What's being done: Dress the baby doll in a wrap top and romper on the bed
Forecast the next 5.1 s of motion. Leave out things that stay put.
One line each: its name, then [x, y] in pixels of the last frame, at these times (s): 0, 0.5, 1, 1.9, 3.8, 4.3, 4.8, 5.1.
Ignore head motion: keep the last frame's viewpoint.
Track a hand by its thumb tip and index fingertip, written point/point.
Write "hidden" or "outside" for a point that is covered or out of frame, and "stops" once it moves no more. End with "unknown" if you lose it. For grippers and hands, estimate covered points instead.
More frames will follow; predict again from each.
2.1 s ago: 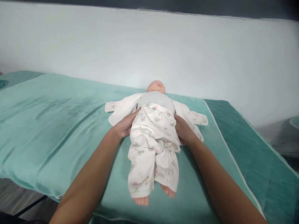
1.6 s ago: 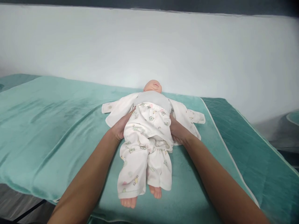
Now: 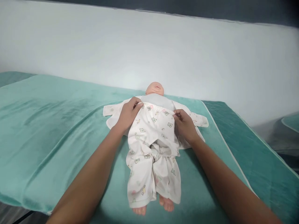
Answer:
left hand: [143, 104]/[142, 106] [142, 105]/[138, 110] [145, 106]/[142, 113] [143, 121]/[147, 114] [144, 108]/[146, 114] unknown
right hand: [173, 115]/[172, 116] [170, 112]/[170, 114] [169, 117]/[173, 118] [167, 118]/[171, 118] [166, 114]/[165, 114] [171, 114]/[167, 112] [174, 110]/[172, 109] [172, 107]/[168, 107]

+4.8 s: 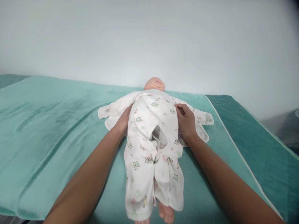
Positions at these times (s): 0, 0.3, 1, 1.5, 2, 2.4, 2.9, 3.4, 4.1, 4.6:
white printed romper pants: [154, 148] [152, 148] [151, 149] [153, 144] [152, 147] [153, 142] [153, 153] [151, 159] [148, 152] [148, 155]
left hand: [142, 107]/[145, 110] [133, 104]/[135, 102] [146, 100]/[143, 102] [141, 92]/[140, 95] [139, 101]/[144, 99] [134, 133]/[139, 128] [127, 202]/[128, 186] [137, 215]/[139, 211] [130, 218]/[125, 211] [125, 211]/[122, 202]
right hand: [174, 108]/[172, 108] [173, 106]/[169, 105] [157, 106]/[161, 106] [158, 93]/[163, 97] [167, 102]/[159, 98] [169, 129]/[166, 114] [176, 210]/[176, 202] outside [140, 207]/[138, 210] outside

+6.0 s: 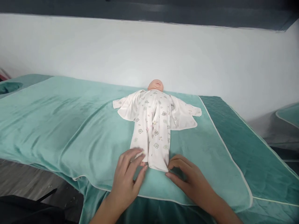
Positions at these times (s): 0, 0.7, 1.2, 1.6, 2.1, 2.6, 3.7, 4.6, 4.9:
white printed romper pants: [152, 127] [152, 127] [152, 128] [154, 125] [155, 129] [153, 135] stops
white printed wrap top: [131, 106] [131, 106] [131, 106] [131, 106] [131, 106] [130, 106] [149, 107] [155, 111] [155, 112]
left hand: [142, 166]/[146, 158] [134, 170]/[138, 170] [139, 127]/[144, 125] [148, 123]/[149, 114] [142, 128]/[141, 130] [129, 120]/[133, 120] [123, 106]/[120, 107] [151, 89]/[155, 88] [154, 86]/[155, 90]
right hand: [168, 173]/[170, 174] [171, 162]/[169, 164] [168, 132]/[162, 131] unknown

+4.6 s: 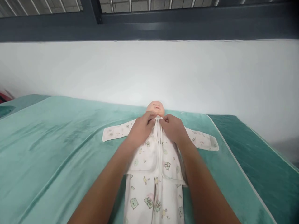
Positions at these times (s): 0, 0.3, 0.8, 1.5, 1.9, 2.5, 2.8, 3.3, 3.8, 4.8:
left hand: [151, 120]/[155, 118] [155, 115]/[156, 119] [157, 114]/[157, 117] [159, 116]/[157, 116] [153, 119]/[158, 119] [152, 127]/[157, 123] [152, 129]/[156, 129] [155, 131]/[156, 133] [156, 129]/[157, 132] [156, 132]/[157, 135]
right hand: [161, 121]/[164, 125] [161, 119]/[161, 122] [160, 115]/[158, 117] [155, 121]/[156, 120] [161, 119]/[162, 117] [163, 129]/[157, 124] [161, 131]/[161, 130] [160, 132]/[162, 133] [161, 130]/[161, 131] [158, 138]/[160, 131]

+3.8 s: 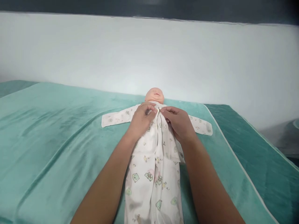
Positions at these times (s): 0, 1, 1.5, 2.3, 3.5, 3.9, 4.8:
left hand: [156, 112]/[157, 115] [156, 115]/[157, 117] [157, 122]/[155, 125] [164, 124]/[160, 126] [158, 130]/[157, 127] [156, 129]/[156, 125] [160, 113]/[161, 115]
right hand: [161, 111]/[161, 113] [158, 120]/[160, 114] [162, 126]/[169, 135] [163, 120]/[163, 128] [159, 121]/[161, 125] [159, 122]/[160, 125] [157, 124]/[157, 128]

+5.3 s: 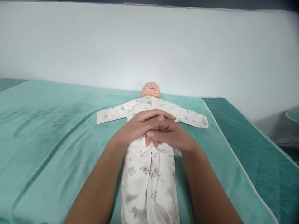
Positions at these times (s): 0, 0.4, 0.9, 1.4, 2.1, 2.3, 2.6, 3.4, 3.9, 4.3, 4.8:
white printed wrap top: [152, 108] [152, 108] [152, 122] [152, 123] [151, 122] [151, 122] [151, 122] [150, 125] stops
left hand: [167, 117]/[174, 120] [146, 103]/[148, 109] [105, 122]/[104, 110] [100, 120]/[103, 109] [97, 116]/[100, 109] [98, 113]/[99, 108] [95, 117]/[98, 111] [92, 117]/[94, 113] stops
right hand: [145, 132]/[147, 143] [160, 120]/[156, 120] [204, 122]/[209, 118] [201, 122]/[201, 116] [212, 124]/[212, 118] [215, 124]/[215, 118] [209, 125]/[208, 118] [155, 104]/[150, 102] [153, 104]/[149, 101] [152, 106]/[147, 101] [151, 106]/[147, 102]

